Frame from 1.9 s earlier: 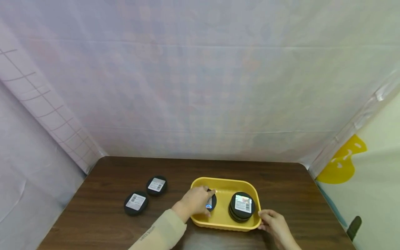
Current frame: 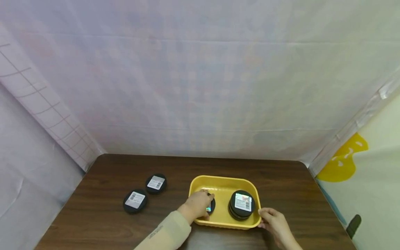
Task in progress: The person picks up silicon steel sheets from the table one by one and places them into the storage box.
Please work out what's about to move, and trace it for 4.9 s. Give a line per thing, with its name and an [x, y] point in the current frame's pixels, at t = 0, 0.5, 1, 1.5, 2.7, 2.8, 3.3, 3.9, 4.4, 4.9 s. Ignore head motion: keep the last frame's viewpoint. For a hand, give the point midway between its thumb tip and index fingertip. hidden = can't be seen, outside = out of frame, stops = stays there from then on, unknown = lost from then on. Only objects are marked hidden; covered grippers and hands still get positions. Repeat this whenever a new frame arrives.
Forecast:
left hand: [211, 206] [211, 206] [210, 207] [211, 205] [214, 195] [213, 195] [209, 194] unknown

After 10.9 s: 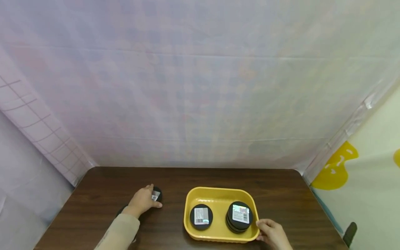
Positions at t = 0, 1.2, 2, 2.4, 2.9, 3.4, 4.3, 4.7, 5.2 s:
black round disc with white label: [152, 196] [152, 196] [156, 194] [158, 194] [157, 195] [159, 196] [164, 197] [168, 197] [174, 197]
left hand: [156, 194] [156, 195] [160, 192] [162, 191] [162, 192] [164, 192] [170, 194] [174, 194] [180, 195]

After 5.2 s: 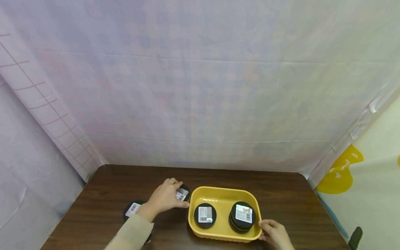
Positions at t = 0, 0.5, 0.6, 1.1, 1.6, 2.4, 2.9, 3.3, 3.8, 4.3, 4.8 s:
black round disc with white label: [179, 194] [186, 196] [188, 196] [200, 199] [204, 205] [205, 210] stops
left hand: [184, 193] [192, 195] [194, 195] [204, 199] [209, 206] [210, 209] [210, 210] stops

